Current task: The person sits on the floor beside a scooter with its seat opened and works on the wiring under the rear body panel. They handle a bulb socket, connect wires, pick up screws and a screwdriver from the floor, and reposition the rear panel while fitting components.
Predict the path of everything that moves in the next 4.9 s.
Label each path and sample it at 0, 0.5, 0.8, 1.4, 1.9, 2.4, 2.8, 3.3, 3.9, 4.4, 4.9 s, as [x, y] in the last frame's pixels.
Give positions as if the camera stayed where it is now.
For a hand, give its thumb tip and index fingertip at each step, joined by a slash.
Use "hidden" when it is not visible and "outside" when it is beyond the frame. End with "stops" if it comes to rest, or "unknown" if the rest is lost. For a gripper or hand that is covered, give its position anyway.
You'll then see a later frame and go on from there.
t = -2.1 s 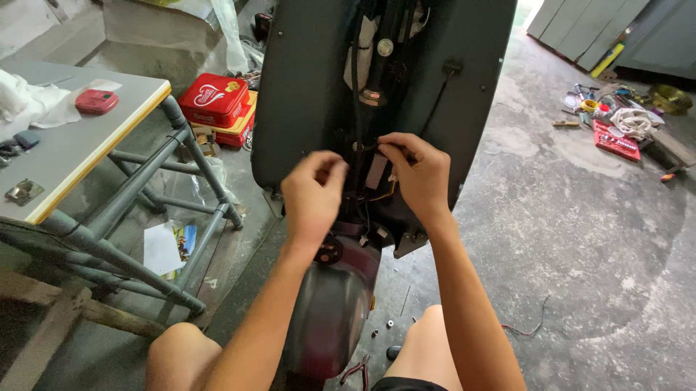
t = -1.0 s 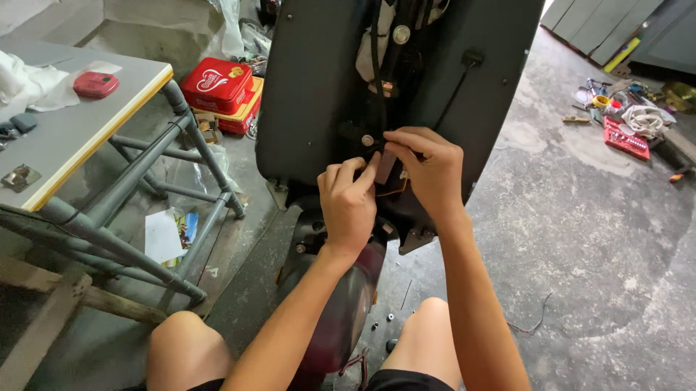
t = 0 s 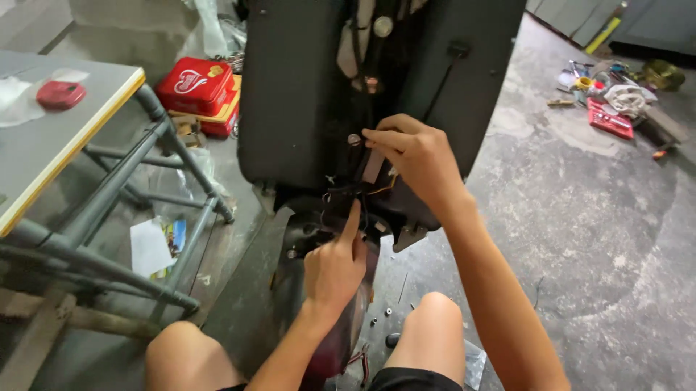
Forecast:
thin black zip tie: [358, 140] [360, 141] [360, 139] [377, 137] [381, 148] [375, 165] [376, 149] [367, 147] [369, 152] stops
left hand: [360, 237]/[357, 203] [367, 236]/[352, 192] [364, 236]/[355, 212] [381, 137]/[376, 138] [383, 151]/[378, 152] [370, 196]/[368, 195] [377, 160]/[373, 163] [364, 155]/[361, 152] [378, 170]/[373, 158] [368, 167]/[368, 170] [359, 163]/[360, 166]
right hand: [372, 142]/[367, 129] [376, 140]/[371, 127] [378, 140]/[374, 126] [382, 140]/[376, 124] [382, 142]/[374, 123] [380, 141]/[373, 126] [383, 143]/[374, 125] [398, 143]/[367, 125] [392, 152]/[378, 142] [388, 146]/[379, 138] [385, 150]/[386, 144]

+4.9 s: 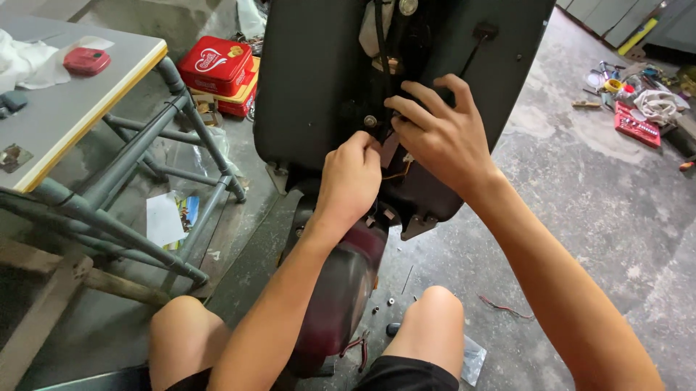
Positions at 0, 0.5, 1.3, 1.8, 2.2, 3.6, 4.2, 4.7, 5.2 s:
thin black zip tie: [384, 137] [394, 138] [385, 127] [382, 124] [382, 119] [383, 141] [394, 147] stops
left hand: [374, 142]/[374, 146] [385, 143]/[389, 145] [393, 175]/[384, 134] [384, 143]/[381, 155] [396, 149]/[392, 125] unknown
right hand: [400, 129]/[402, 123] [398, 128]/[403, 124] [402, 122]/[403, 114] [388, 131]/[394, 124] [395, 132]/[393, 121] [377, 128]/[389, 116] [431, 96]/[432, 81] [382, 97]/[394, 84] [381, 93]/[394, 82]

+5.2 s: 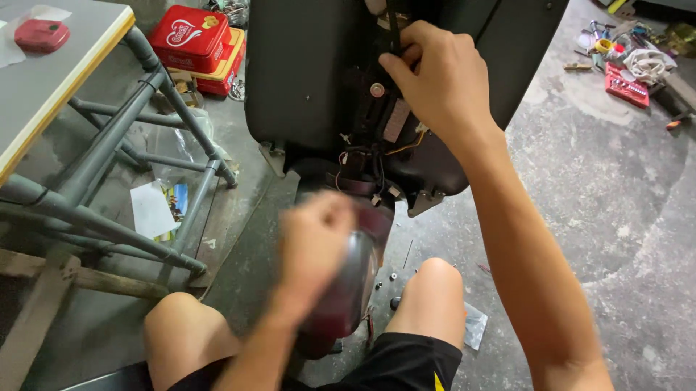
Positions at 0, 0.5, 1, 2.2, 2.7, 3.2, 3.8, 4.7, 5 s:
dark maroon scooter front fender: [341, 263] [341, 263] [341, 263] [341, 263] [329, 255] [335, 252] [343, 257] [308, 257] [295, 258]
left hand: [351, 204]/[349, 201] [381, 171]/[370, 166] [378, 183]/[374, 176] [352, 124]/[347, 107] [295, 248]/[271, 226] [377, 294]/[361, 271] [395, 281]/[389, 265] [239, 248]/[230, 242] [222, 221]/[212, 216]
right hand: [389, 56]/[403, 43] [394, 48]/[408, 42] [397, 50]/[411, 40] [476, 112]/[478, 103] unknown

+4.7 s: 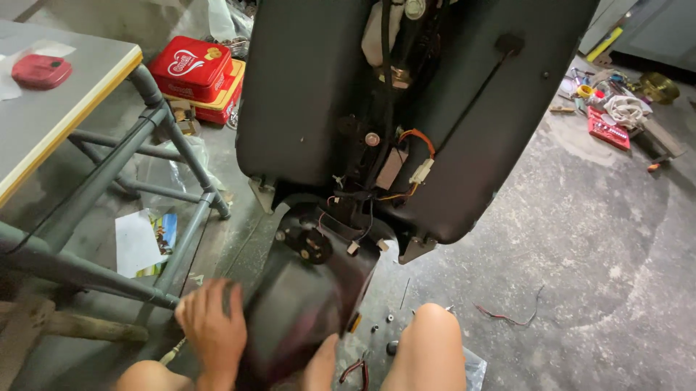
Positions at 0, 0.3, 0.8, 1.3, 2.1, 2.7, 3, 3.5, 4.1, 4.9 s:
dark maroon scooter front fender: [308, 293] [294, 294] [293, 287] [293, 290] [305, 282] [302, 283] [301, 280] [304, 276] stops
red-handled cutting pliers: [357, 369] [357, 369] [357, 369] [357, 369] [357, 369] [357, 369] [357, 369] [357, 369] [369, 349] [370, 369]
left hand: [237, 287]/[227, 281] [221, 258]/[211, 253] [218, 244]/[221, 241] [221, 240]/[243, 248] [231, 234]/[242, 240] [229, 236]/[242, 241] [227, 237]/[240, 237] [395, 362]/[399, 353] [374, 367]/[365, 341] [374, 371]/[365, 364]
right hand: [329, 362]/[309, 364] [307, 333]/[290, 335] [291, 329]/[255, 344] [327, 363]/[314, 358] [383, 282]/[388, 251] [383, 273]/[386, 256] [386, 272]/[390, 255] [469, 276]/[460, 264] [469, 276]/[459, 266] [408, 284]/[397, 278]

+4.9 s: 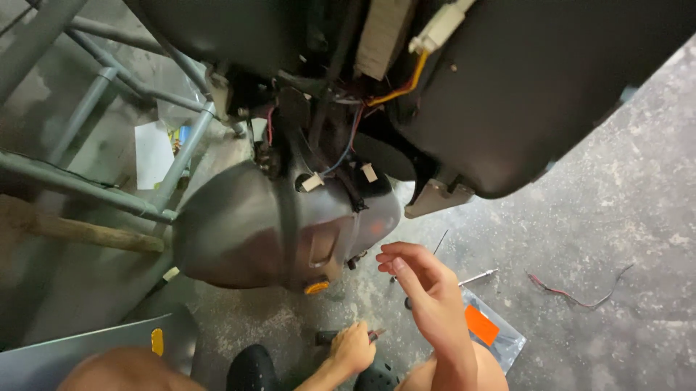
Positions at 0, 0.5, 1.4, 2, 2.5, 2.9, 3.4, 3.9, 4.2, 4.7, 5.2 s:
left hand: [371, 341]/[364, 331] [371, 345]/[363, 338] [373, 334]/[364, 334] [375, 339]/[365, 340] [376, 337]/[368, 334] [378, 340]/[369, 336] [354, 379]/[344, 364] [351, 219]/[343, 192] [346, 191]/[339, 185] [346, 190]/[338, 182] [355, 199]/[344, 199]
right hand: [396, 262]/[385, 250] [384, 259]/[374, 247] [379, 264]/[369, 253] [379, 267]/[368, 255] [381, 266]/[370, 255] [383, 269]/[372, 257] [389, 264]/[379, 251] [406, 248]/[395, 229] [415, 249]/[402, 232] [416, 247]/[403, 233] [418, 243]/[403, 231]

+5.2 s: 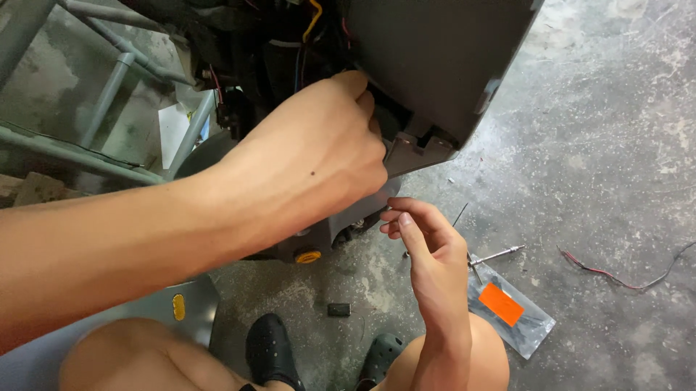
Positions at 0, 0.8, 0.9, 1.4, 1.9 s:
left hand: [321, 170]/[311, 170] [322, 163]/[303, 157] [323, 163]/[307, 154] [325, 167]/[310, 162] [265, 293]/[241, 257]
right hand: [402, 215]/[389, 204] [404, 213]/[391, 201] [404, 212]/[390, 200] [404, 212]/[391, 201] [372, 226]/[369, 196]

